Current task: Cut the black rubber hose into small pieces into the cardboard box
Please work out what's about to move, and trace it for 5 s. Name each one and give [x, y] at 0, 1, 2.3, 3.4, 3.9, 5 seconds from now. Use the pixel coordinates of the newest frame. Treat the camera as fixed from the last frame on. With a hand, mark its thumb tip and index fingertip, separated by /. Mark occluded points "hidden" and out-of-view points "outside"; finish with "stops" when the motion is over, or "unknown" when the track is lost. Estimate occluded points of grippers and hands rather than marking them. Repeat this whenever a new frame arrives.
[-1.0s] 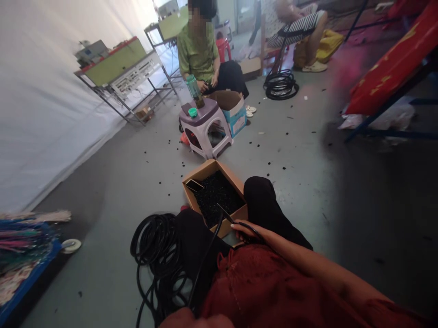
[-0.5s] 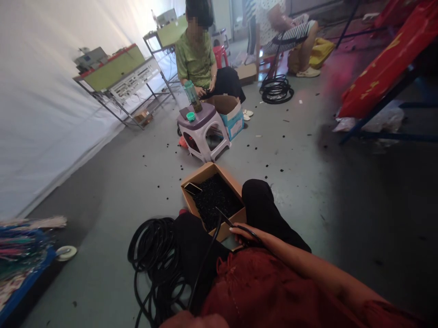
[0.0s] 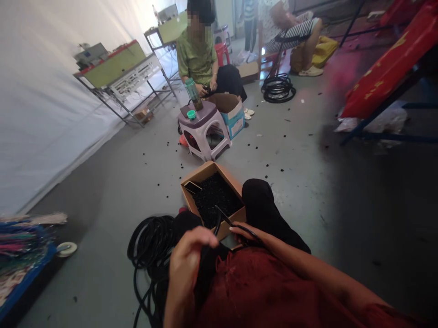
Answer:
large black-handled scissors: [232, 224] [230, 221] [209, 168] [206, 168] [207, 169] [210, 176]
long black rubber hose: [216, 230] [212, 227] [191, 162] [163, 164] [187, 167] [194, 170]
left hand: [205, 246]/[208, 245] [214, 229]/[216, 222] [194, 167]/[196, 168] [170, 170]/[168, 170] [189, 172]/[192, 171] [198, 175]/[200, 174]
right hand: [230, 229]/[233, 233] [229, 228]/[231, 229] [205, 170]/[209, 175] [204, 171]/[205, 173] [204, 174]/[206, 172] [206, 180]/[209, 179]

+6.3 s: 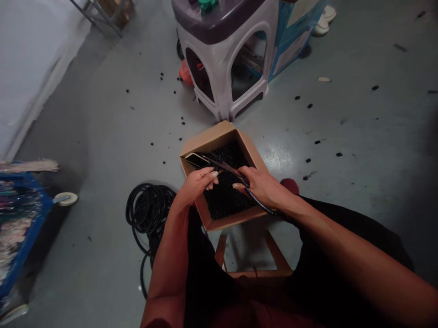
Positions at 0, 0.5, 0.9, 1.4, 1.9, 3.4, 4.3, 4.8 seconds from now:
left hand: [219, 172]/[221, 178] [215, 173]/[216, 169] [218, 175]/[219, 173] [216, 171]/[217, 179] [212, 170]/[212, 167] [216, 174]/[214, 173] stops

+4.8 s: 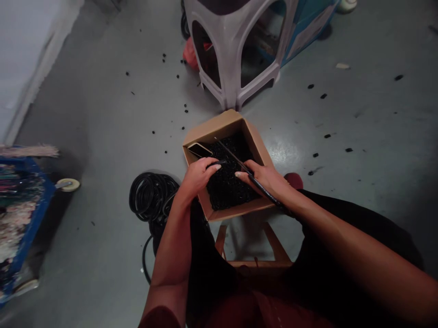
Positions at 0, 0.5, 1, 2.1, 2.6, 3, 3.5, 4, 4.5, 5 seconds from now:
large black-handled scissors: [245, 169] [255, 150] [267, 141] [258, 142] [249, 147] [244, 150] [250, 147] [236, 160] [230, 168] [229, 169]
long black rubber hose: [216, 164] [225, 165] [230, 162] [227, 165] [229, 169] [225, 167] [228, 166] [201, 149] [203, 146] [206, 148]
left hand: [218, 166]/[221, 164] [221, 169]/[223, 154] [222, 174]/[224, 169] [224, 172]/[225, 165] [228, 173]/[235, 174] [222, 170]/[227, 168] [225, 169]/[231, 168] [199, 153]/[204, 150] [202, 151]/[206, 146] [205, 152]/[209, 146]
right hand: [237, 173]/[242, 175] [240, 164]/[245, 158] [249, 154]/[257, 142] [242, 159]/[249, 145] [237, 164]/[241, 149] [232, 164]/[237, 150] [237, 162]/[243, 148] [225, 171]/[229, 165] [221, 179]/[224, 172] [221, 181]/[223, 173]

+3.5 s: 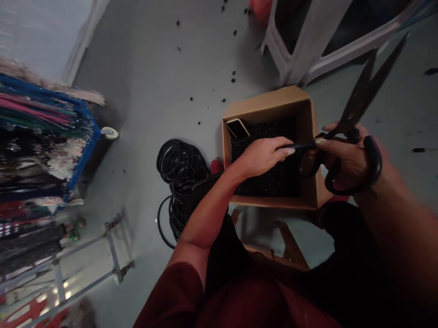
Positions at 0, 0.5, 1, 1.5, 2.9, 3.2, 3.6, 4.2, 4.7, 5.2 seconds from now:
large black-handled scissors: [346, 128] [310, 142] [298, 150] [295, 151] [299, 155] [302, 154] [301, 152] [299, 153] stops
long black rubber hose: [296, 147] [269, 117] [273, 114] [276, 117] [282, 124] [284, 123] [282, 124] [281, 129] [278, 130] [273, 131]
left hand: [293, 149]/[295, 151] [267, 122]/[271, 120] [273, 119]/[275, 115] [275, 122]/[277, 117] [281, 131]/[284, 128] [282, 129]/[284, 129] [282, 128]/[284, 132] [286, 128]/[283, 140] [283, 132]/[280, 139] [277, 135]/[278, 131]
right hand: [314, 144]/[329, 128] [292, 151]/[293, 147] [285, 159]/[284, 153] [282, 162]/[281, 154] [284, 159]/[286, 152] [290, 156]/[288, 154] [290, 156]/[293, 157] [292, 158]/[295, 159] [289, 161]/[291, 158] [284, 162]/[286, 156]

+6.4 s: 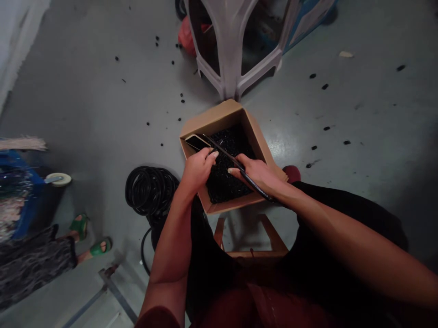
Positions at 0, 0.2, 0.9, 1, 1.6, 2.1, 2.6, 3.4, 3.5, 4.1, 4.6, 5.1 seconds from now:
large black-handled scissors: [236, 163] [236, 162] [237, 162] [237, 162] [235, 170] [235, 170] [244, 155] [250, 142] [252, 140] [265, 133] [275, 124] [274, 121]
long black rubber hose: [212, 152] [212, 152] [216, 155] [216, 155] [214, 161] [215, 163] [216, 160] [226, 160] [224, 157] [229, 150] [234, 144] [240, 147]
left hand: [215, 153]/[217, 159] [214, 152]/[216, 165] [219, 156]/[217, 170] [219, 156]/[216, 171] [215, 161]/[211, 177] [216, 165]/[212, 175] [219, 165]/[221, 160] [222, 166]/[225, 160] [219, 163]/[221, 158] [224, 157]/[227, 153] [233, 148]/[233, 148] [238, 150]/[235, 152]
right hand: [230, 170]/[236, 169] [231, 169]/[237, 168] [230, 172]/[235, 169] [230, 172]/[236, 169] [230, 177]/[236, 176] [230, 176]/[236, 176] [233, 162]/[238, 161] [236, 157]/[239, 146] [236, 153]/[240, 144] [247, 143]/[255, 132] [256, 132]/[260, 125] [257, 137]/[261, 123]

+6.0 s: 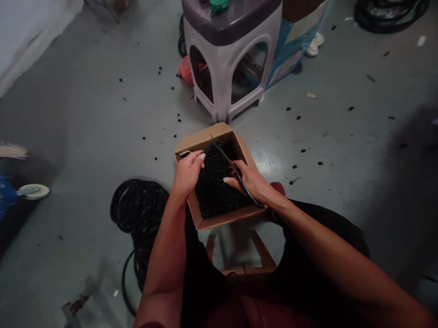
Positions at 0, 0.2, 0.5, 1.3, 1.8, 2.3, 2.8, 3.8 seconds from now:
large black-handled scissors: [234, 168] [234, 169] [234, 169] [232, 174] [229, 177] stops
long black rubber hose: [205, 151] [205, 153] [208, 157] [210, 164] [208, 168] [211, 169] [210, 170] [204, 162]
left hand: [202, 155]/[207, 153] [204, 156]/[208, 155] [208, 159]/[211, 157] [211, 168]/[215, 167] [209, 171]/[211, 172] [211, 174]/[216, 172] [212, 174]/[212, 179] [204, 167]/[206, 161]
right hand: [225, 179]/[229, 170] [225, 180]/[229, 171] [224, 181]/[228, 171] [228, 182]/[230, 180] [226, 184]/[228, 183] [224, 183]/[228, 181] [225, 184]/[229, 184] [222, 181]/[224, 185]

